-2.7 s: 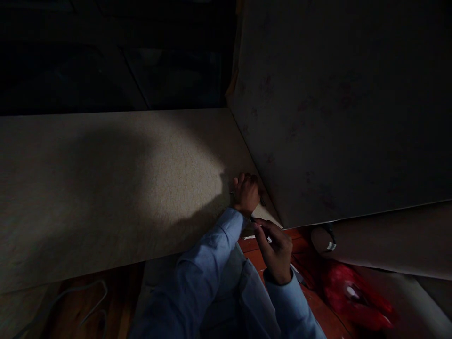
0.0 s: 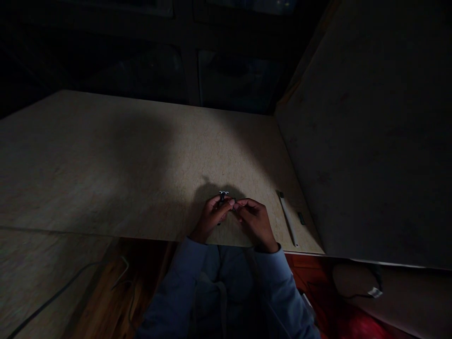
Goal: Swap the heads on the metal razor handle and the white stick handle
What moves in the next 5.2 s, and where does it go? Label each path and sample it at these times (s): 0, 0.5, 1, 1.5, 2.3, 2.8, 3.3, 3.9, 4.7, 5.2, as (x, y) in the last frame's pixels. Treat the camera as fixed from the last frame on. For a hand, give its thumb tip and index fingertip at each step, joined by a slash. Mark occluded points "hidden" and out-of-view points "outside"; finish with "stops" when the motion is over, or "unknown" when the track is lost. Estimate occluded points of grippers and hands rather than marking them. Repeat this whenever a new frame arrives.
metal razor handle: (222, 204) (218, 209) (224, 209) (224, 212) (231, 214) (231, 215) (230, 215) (231, 214) (233, 213) (235, 212)
left hand: (234, 200)/(231, 202) (229, 201)/(230, 207) (225, 196)/(234, 202) (227, 200)/(231, 210) (235, 210)/(233, 219) (234, 210)/(234, 219) (234, 213)/(232, 221) (236, 214)/(231, 223) stops
right hand: (234, 205)/(234, 208) (231, 218)/(232, 200) (236, 211)/(239, 196) (238, 212)/(239, 197) (241, 213)/(240, 197) (243, 215)/(238, 199) (244, 215)/(239, 200) (243, 216)/(239, 200) (243, 216)/(240, 200) (246, 214)/(243, 199)

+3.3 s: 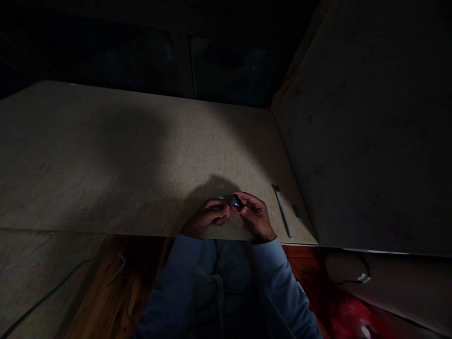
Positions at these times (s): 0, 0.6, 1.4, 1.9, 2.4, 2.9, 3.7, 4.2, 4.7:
metal razor handle: (226, 209) (227, 209) (228, 207) (230, 207) (231, 205) (226, 207) (275, 208) stops
dark razor cartridge: (237, 200) (237, 200) (239, 200) (240, 199) (241, 199) (232, 188) (274, 189) (273, 189) (270, 189)
left hand: (230, 208)/(228, 215) (232, 208)/(226, 217) (233, 208)/(228, 217) (234, 206)/(229, 214) (234, 204)/(229, 213) (230, 199)/(233, 198) (277, 198)/(274, 199) (276, 196)/(273, 197) (273, 196)/(269, 195)
right hand: (239, 209)/(235, 194) (239, 210)/(235, 194) (239, 210)/(236, 195) (242, 208)/(238, 194) (243, 206)/(239, 192) (241, 206)/(242, 198) (293, 225)/(289, 219) (287, 220)/(284, 220) (291, 221)/(285, 220)

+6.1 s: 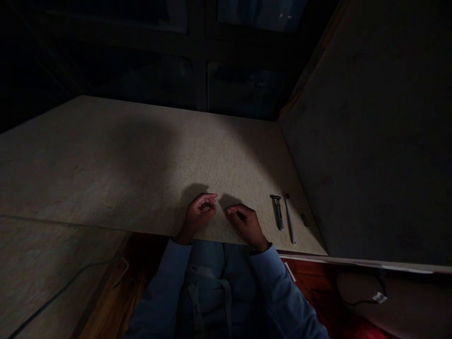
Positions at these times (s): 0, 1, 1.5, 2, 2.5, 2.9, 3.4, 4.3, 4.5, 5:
right hand: (229, 211)/(226, 213) (228, 211)/(225, 214) (228, 211)/(225, 214) (228, 211)/(225, 214) (228, 211)/(225, 214) (228, 210)/(225, 213) (228, 210)/(225, 213) (245, 228)/(241, 230) (265, 228)/(261, 229) (295, 225)/(292, 224)

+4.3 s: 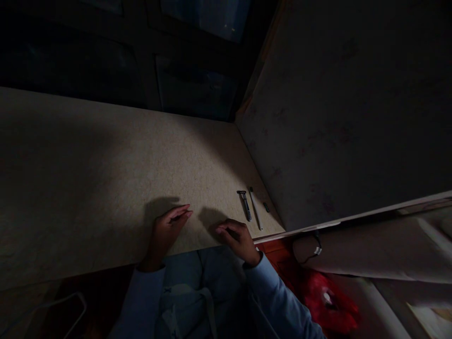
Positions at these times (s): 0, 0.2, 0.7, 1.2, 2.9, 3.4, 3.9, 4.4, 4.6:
metal razor handle: (245, 206) (245, 206) (245, 206) (245, 206) (245, 206) (245, 206) (248, 211) (233, 189) (145, 189)
white stick handle with dark head: (255, 208) (255, 208) (255, 207) (257, 204) (120, 208) (122, 202) (118, 212) stops
dark razor cartridge: (242, 191) (242, 191) (242, 191) (242, 191) (242, 191) (242, 191) (243, 192) (233, 175) (146, 174)
left hand: (191, 213)/(189, 207) (191, 215)/(189, 208) (191, 213)/(189, 207) (190, 212)/(189, 208) (114, 217)/(115, 221) (155, 204)/(152, 203) (256, 202)/(245, 201) (234, 191)/(230, 192) (157, 193)/(151, 195)
right hand: (218, 230)/(215, 233) (237, 225)/(233, 227) (261, 215)/(258, 214) (258, 214)/(256, 217) (202, 227)/(198, 226) (201, 227)/(196, 226) unknown

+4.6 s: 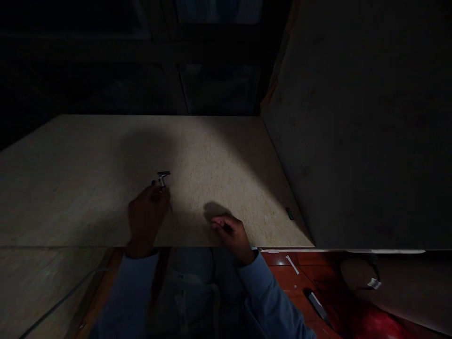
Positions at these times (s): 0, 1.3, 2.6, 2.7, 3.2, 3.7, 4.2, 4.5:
metal razor handle: (160, 186) (133, 208) stops
dark razor cartridge: (164, 173) (138, 192) stops
green-edged razor cartridge: (290, 214) (290, 214) (290, 214) (290, 214) (290, 214) (280, 211) (269, 208) (262, 206)
left hand: (170, 190)/(167, 192) (198, 210)/(202, 209) (212, 201)/(220, 198) (212, 199)/(223, 197) (209, 199)/(219, 194) stops
right hand: (213, 226)/(210, 224) (255, 213)/(252, 209) (219, 212)/(222, 195) (214, 212)/(215, 195) (220, 215)/(222, 194) (285, 216)/(279, 203) (285, 218)/(277, 206) (266, 213)/(260, 200)

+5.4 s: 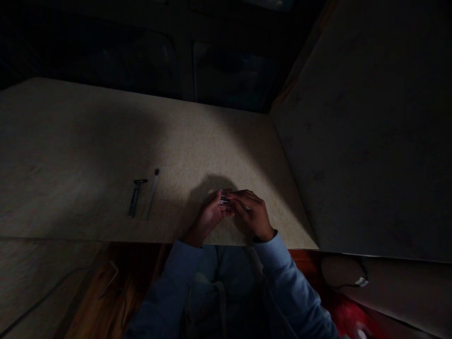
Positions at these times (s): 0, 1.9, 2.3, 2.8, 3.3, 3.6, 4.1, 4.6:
green-edged razor cartridge: (226, 199) (229, 200) (232, 205) (230, 206) (201, 200) (190, 199) (172, 197) (165, 197)
clear plastic cartridge case: (225, 200) (228, 199) (230, 203) (227, 203) (198, 196) (172, 195) (172, 194) (165, 196)
left hand: (222, 192)/(230, 193) (223, 194)/(233, 192) (227, 195)/(233, 197) (229, 204)/(222, 197) (207, 201)/(198, 195) (177, 195)/(167, 197) (178, 194)/(169, 189) (210, 212)/(214, 213)
right hand: (233, 201)/(223, 197) (235, 204)/(235, 189) (231, 218)/(232, 193) (227, 216)/(227, 195) (227, 217)/(225, 199) (228, 215)/(225, 200) (229, 213)/(226, 201) (234, 207)/(231, 202)

